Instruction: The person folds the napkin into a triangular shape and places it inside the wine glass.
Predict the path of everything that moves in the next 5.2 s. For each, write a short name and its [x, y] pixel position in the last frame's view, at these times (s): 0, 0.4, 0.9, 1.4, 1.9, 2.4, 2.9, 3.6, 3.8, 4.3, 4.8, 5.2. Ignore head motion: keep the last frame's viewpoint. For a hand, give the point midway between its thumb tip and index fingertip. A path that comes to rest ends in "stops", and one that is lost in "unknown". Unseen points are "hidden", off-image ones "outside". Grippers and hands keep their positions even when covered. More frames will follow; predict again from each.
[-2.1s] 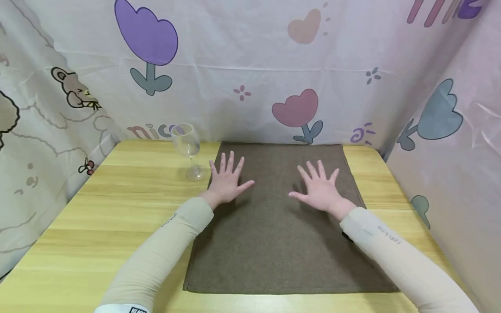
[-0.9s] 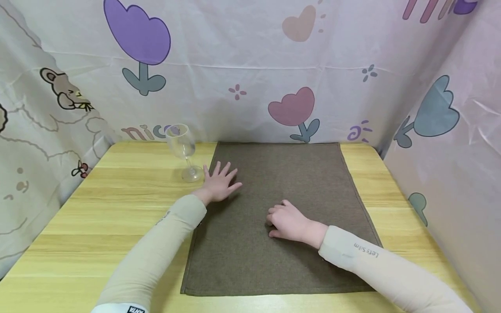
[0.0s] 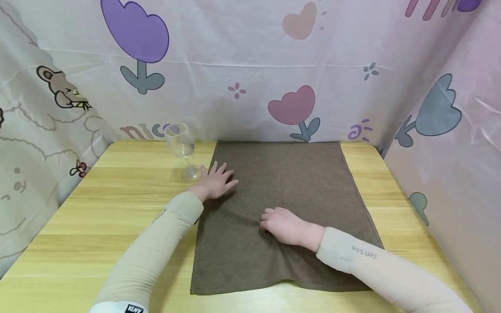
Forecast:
brown cloth napkin: [282, 206] [281, 207] [283, 206] [284, 202] [286, 199] [295, 196] [296, 195] [304, 196] [306, 197] [311, 196] stops
left hand: [229, 176] [228, 176] [227, 179] [223, 185] [223, 189] [221, 188] [220, 188] [220, 189] [219, 190] [211, 197] [220, 195] [221, 190]
right hand: [261, 234] [258, 249] [258, 235] [293, 205] [298, 196] [310, 190] [310, 197] [323, 167] [321, 159] [329, 146] [327, 146] [336, 141]

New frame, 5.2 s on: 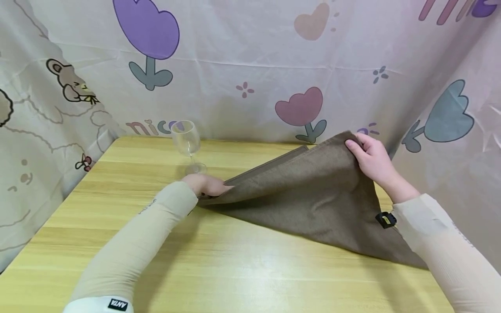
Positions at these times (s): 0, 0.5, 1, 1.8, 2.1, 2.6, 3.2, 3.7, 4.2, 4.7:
brown cloth napkin: [319, 197] [317, 200] [309, 206] [300, 208] [294, 207] [292, 206] [291, 207] [290, 208] stops
left hand: [226, 189] [235, 187] [247, 188] [243, 193] [245, 183] [247, 181] [246, 182] stops
right hand: [345, 144] [344, 146] [331, 153] [314, 145] [305, 141] [300, 142] [295, 146] [290, 150] [287, 151] [286, 154]

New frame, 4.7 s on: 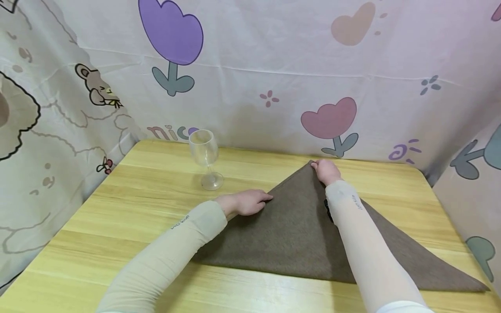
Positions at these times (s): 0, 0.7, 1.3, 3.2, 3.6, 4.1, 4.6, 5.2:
brown cloth napkin: [308, 230] [310, 231] [309, 231] [308, 238] [301, 238] stops
left hand: [265, 201] [264, 206] [260, 206] [267, 210] [269, 208] [270, 186] [267, 188] [288, 174]
right hand: [311, 167] [322, 176] [334, 191] [350, 207] [310, 182] [309, 179] [302, 172] [302, 173]

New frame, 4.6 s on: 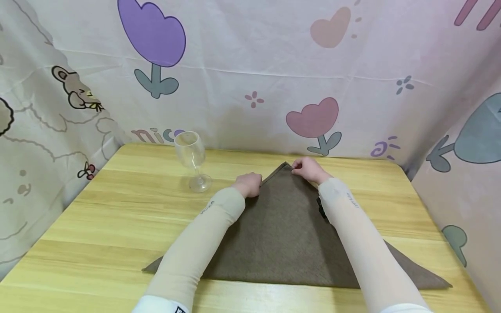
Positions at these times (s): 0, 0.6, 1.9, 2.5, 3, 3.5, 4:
left hand: [255, 188] [276, 173] [281, 172] [280, 175] [276, 177] [276, 185] [275, 181]
right hand: [289, 171] [289, 172] [287, 170] [290, 176] [292, 179] stops

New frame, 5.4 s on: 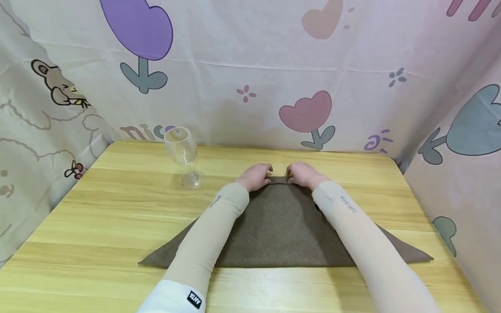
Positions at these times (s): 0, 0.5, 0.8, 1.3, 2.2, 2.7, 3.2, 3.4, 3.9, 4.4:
brown cloth napkin: [282, 226] [282, 226] [282, 220] [281, 220] [282, 220] [282, 212] stops
left hand: [267, 178] [265, 180] [266, 177] [262, 183] [260, 182] [259, 180] [258, 180] [255, 182] [252, 182] [254, 191]
right hand: [285, 179] [288, 180] [289, 182] [289, 182] [298, 186] [296, 185] [294, 183] [296, 186] [299, 186] [295, 190]

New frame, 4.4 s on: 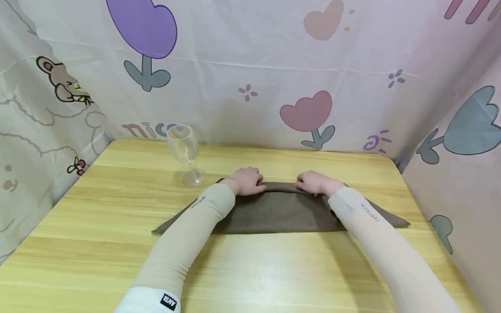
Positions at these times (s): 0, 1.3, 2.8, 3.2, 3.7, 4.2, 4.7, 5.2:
brown cloth napkin: [280, 209] [281, 200] [281, 197] [283, 199] [283, 200] [282, 197] stops
left hand: [255, 189] [262, 188] [263, 193] [266, 195] stops
right hand: [295, 188] [296, 191] [293, 196] [291, 197] [290, 198] [290, 196] [287, 199] [292, 200]

